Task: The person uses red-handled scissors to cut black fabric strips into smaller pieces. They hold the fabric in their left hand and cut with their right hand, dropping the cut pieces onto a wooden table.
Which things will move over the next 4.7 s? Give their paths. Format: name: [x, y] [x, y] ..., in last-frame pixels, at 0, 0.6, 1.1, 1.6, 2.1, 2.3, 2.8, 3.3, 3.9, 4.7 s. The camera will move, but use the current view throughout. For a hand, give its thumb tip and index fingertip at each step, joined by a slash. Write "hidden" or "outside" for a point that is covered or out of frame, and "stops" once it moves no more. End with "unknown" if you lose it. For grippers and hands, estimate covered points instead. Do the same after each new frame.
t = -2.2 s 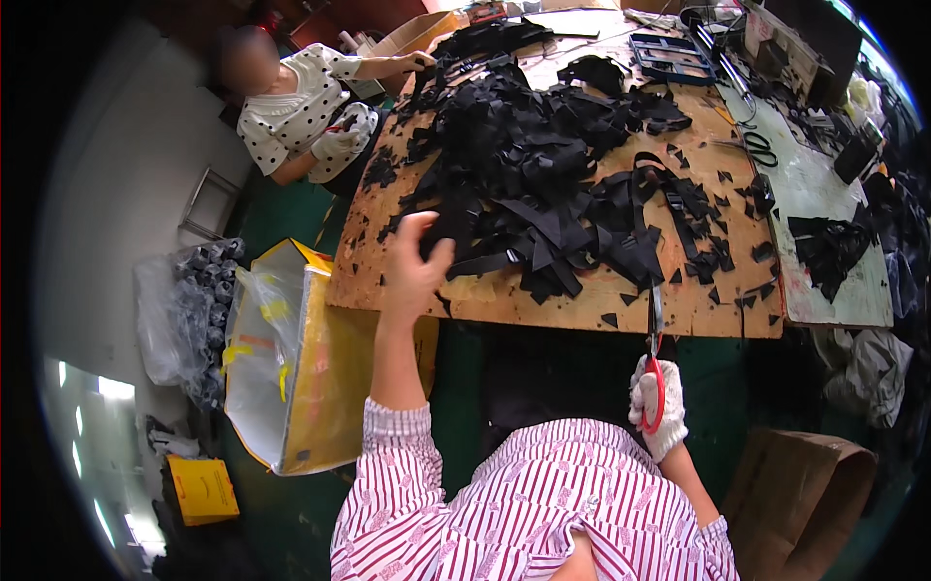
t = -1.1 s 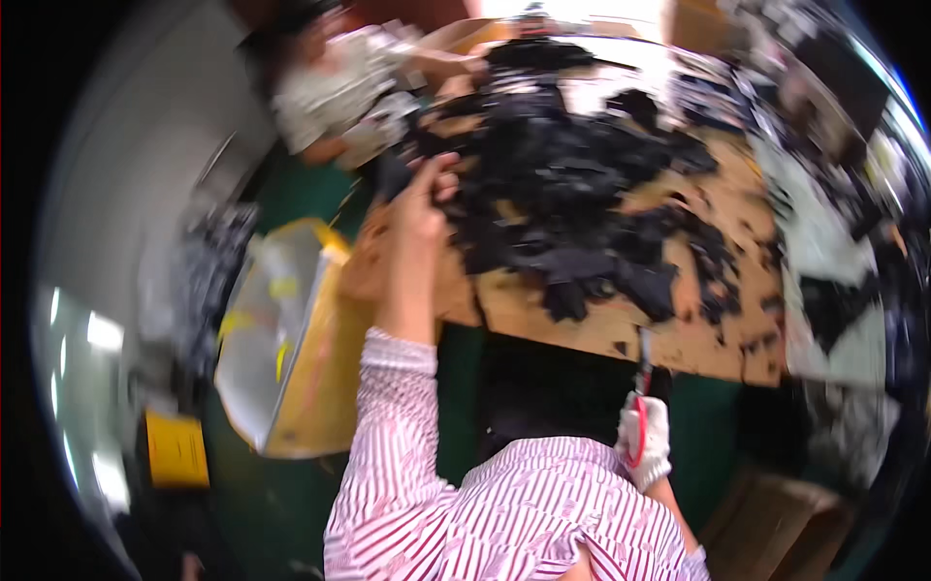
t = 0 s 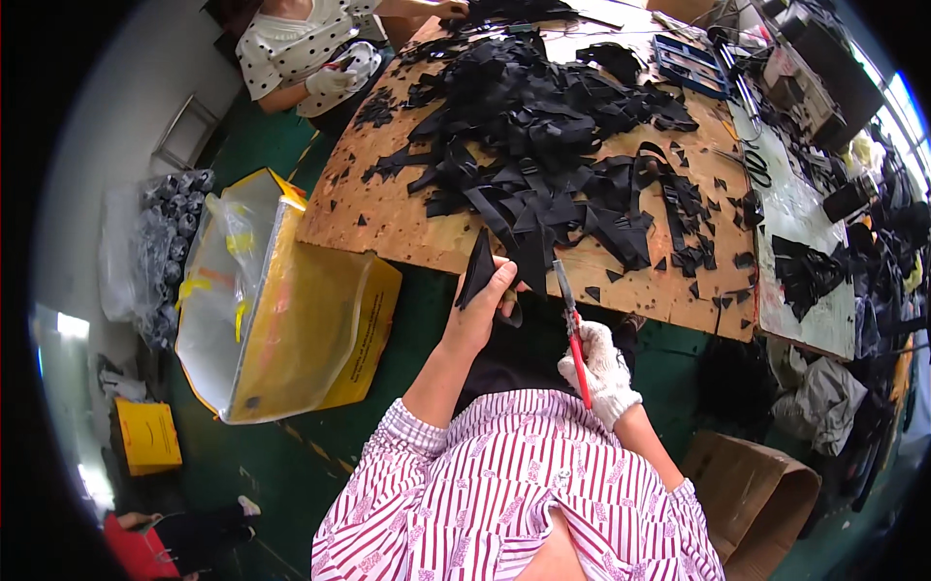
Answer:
red-handled scissors: [572, 322] [572, 326] [575, 326] [601, 317] [613, 324] [612, 328] [604, 329] [607, 332] [619, 287] [609, 305]
bunch of black fabric straps: [492, 272] [516, 287] [526, 298] [514, 302] [490, 294] [416, 271] [436, 243] [480, 224] [574, 330] [535, 305]
left hand: [512, 267]/[515, 270] [537, 283]/[536, 297] [545, 298]/[542, 309] [536, 310]/[532, 307] [498, 301]/[498, 286] [399, 245]/[414, 248] [459, 224]/[469, 227] [501, 220]/[492, 214] [584, 333]/[577, 318] [558, 311]/[552, 308]
right hand: [557, 365]/[578, 334] [559, 365]/[576, 340] [565, 364]/[577, 343] [584, 347]/[589, 332] [597, 345]/[597, 340] [596, 346]/[597, 342] [594, 364]/[594, 356] [594, 356]/[599, 347] [595, 312]/[612, 299] [582, 335]/[604, 318]

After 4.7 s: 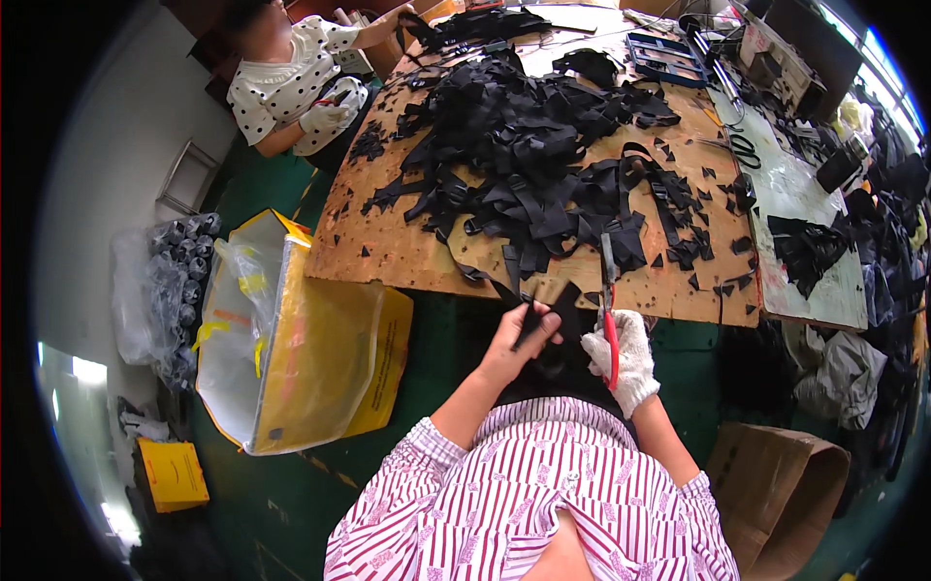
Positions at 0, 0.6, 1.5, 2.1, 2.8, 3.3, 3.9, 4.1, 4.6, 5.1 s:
red-handled scissors: [608, 308] [585, 342] [580, 341] [575, 340] [616, 332] [617, 336] [632, 325] [634, 296] [609, 304] [606, 309]
bunch of black fabric straps: [535, 317] [519, 295] [534, 312] [531, 321] [518, 331] [520, 222] [458, 250] [524, 313] [560, 365] [548, 347]
left hand: [557, 320]/[552, 318] [539, 295]/[540, 304] [552, 310]/[539, 327] [549, 313]/[538, 330] [532, 326]/[532, 312] [530, 231]/[517, 232] [479, 233]/[482, 227] [507, 282]/[523, 282] [572, 360]/[576, 342] [559, 326]/[566, 323]
right hand: [584, 341]/[606, 322] [573, 382]/[599, 344] [566, 378]/[588, 356] [565, 375]/[584, 356] [601, 351]/[610, 344] [604, 356]/[614, 351] [609, 348]/[631, 335] [598, 340]/[633, 309] [584, 349]/[622, 310] [585, 350]/[613, 318]

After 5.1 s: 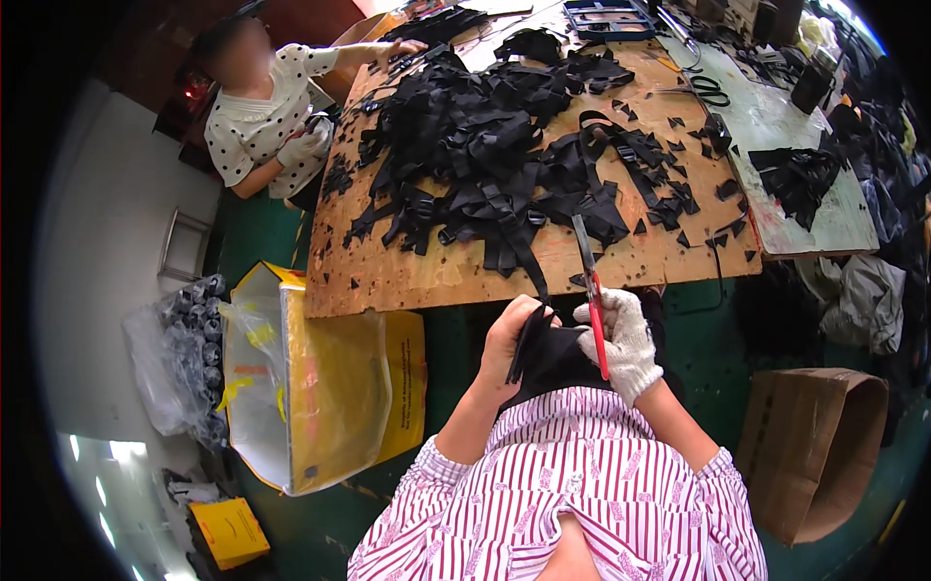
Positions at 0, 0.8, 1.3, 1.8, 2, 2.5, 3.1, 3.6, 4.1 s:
red-handled scissors: [592, 290] [610, 289] [591, 326] [579, 338] [579, 346] [575, 344] [573, 342] [576, 339] [619, 323]
bunch of black fabric straps: [538, 343] [544, 323] [505, 312] [502, 305] [512, 315] [519, 315] [525, 319] [531, 327] [493, 333]
left hand: [542, 320]/[548, 315] [560, 329]/[566, 336] [524, 305]/[529, 311] [523, 301]/[526, 298] [534, 310]/[533, 304] [539, 309]/[539, 306] [546, 316]/[546, 320] [550, 318]/[547, 328] [515, 348]/[517, 306]
right hand: [579, 338]/[601, 298] [586, 325]/[610, 299] [581, 372]/[598, 340] [577, 382]/[597, 341] [574, 385]/[595, 343] [569, 384]/[591, 352] [568, 380]/[587, 353] [568, 376]/[585, 352] [607, 344]/[617, 334]

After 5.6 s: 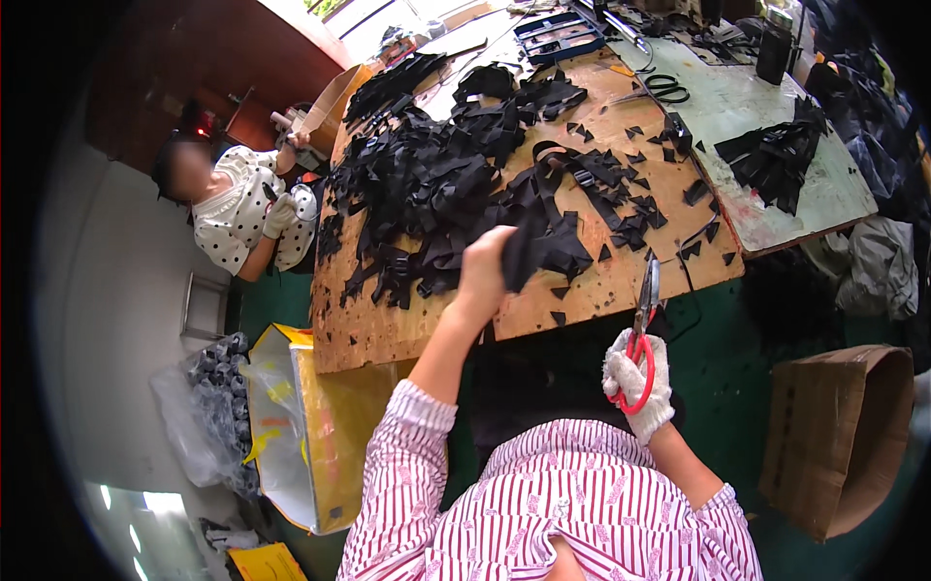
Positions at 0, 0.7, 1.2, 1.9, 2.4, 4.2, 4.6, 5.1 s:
red-handled scissors: [640, 333] [634, 340] [600, 345] [580, 350] [592, 352] [570, 357] [600, 346] [609, 349]
bunch of black fabric straps: [529, 253] [544, 229] [457, 308] [510, 333] [530, 329] [520, 356] [523, 366] [444, 360]
left hand: [520, 254]/[518, 233] [534, 227]/[536, 205] [476, 295]/[479, 294] [532, 319]/[534, 326] [544, 319]/[539, 323] [535, 345]/[528, 345] [546, 373]/[545, 350] [446, 336]/[466, 336]
right hand: [614, 357]/[630, 343] [610, 363]/[626, 351] [585, 385]/[602, 356] [570, 393]/[597, 350] [577, 392]/[601, 358] [559, 394]/[581, 373] [592, 369]/[598, 368] [594, 382]/[601, 371]

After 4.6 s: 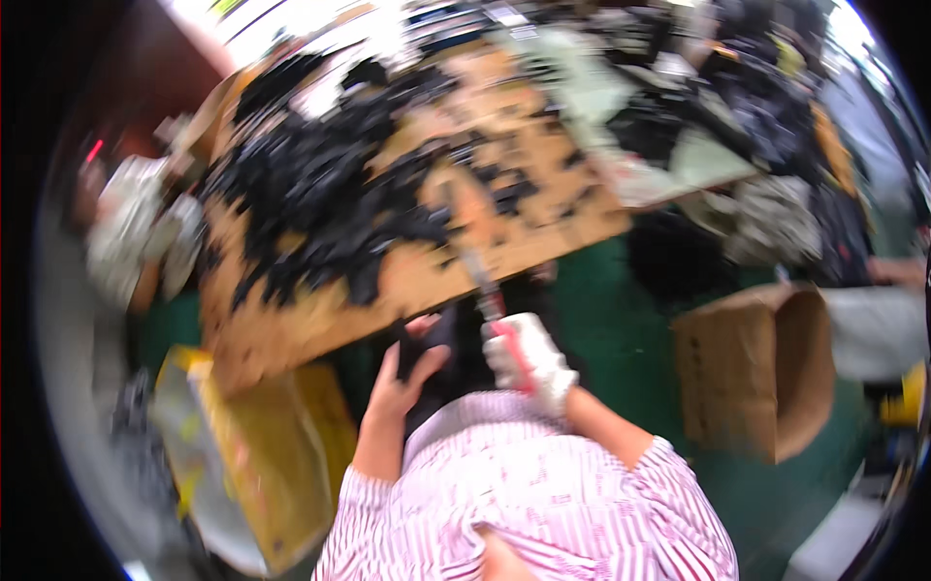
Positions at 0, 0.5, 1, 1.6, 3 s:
red-handled scissors: [495, 317] [505, 317] [486, 349] [470, 345] [477, 345]
bunch of black fabric straps: [419, 349] [338, 354] [312, 304] [266, 270] [352, 293]
left hand: [445, 352]/[439, 330] [336, 327]/[356, 325] [317, 282]/[321, 287] [243, 268]/[246, 248] [363, 287]/[361, 286]
right hand: [490, 341]/[496, 339] [496, 353]/[501, 342] [483, 395]/[484, 390] [464, 386]/[473, 373] [472, 387]/[479, 372]

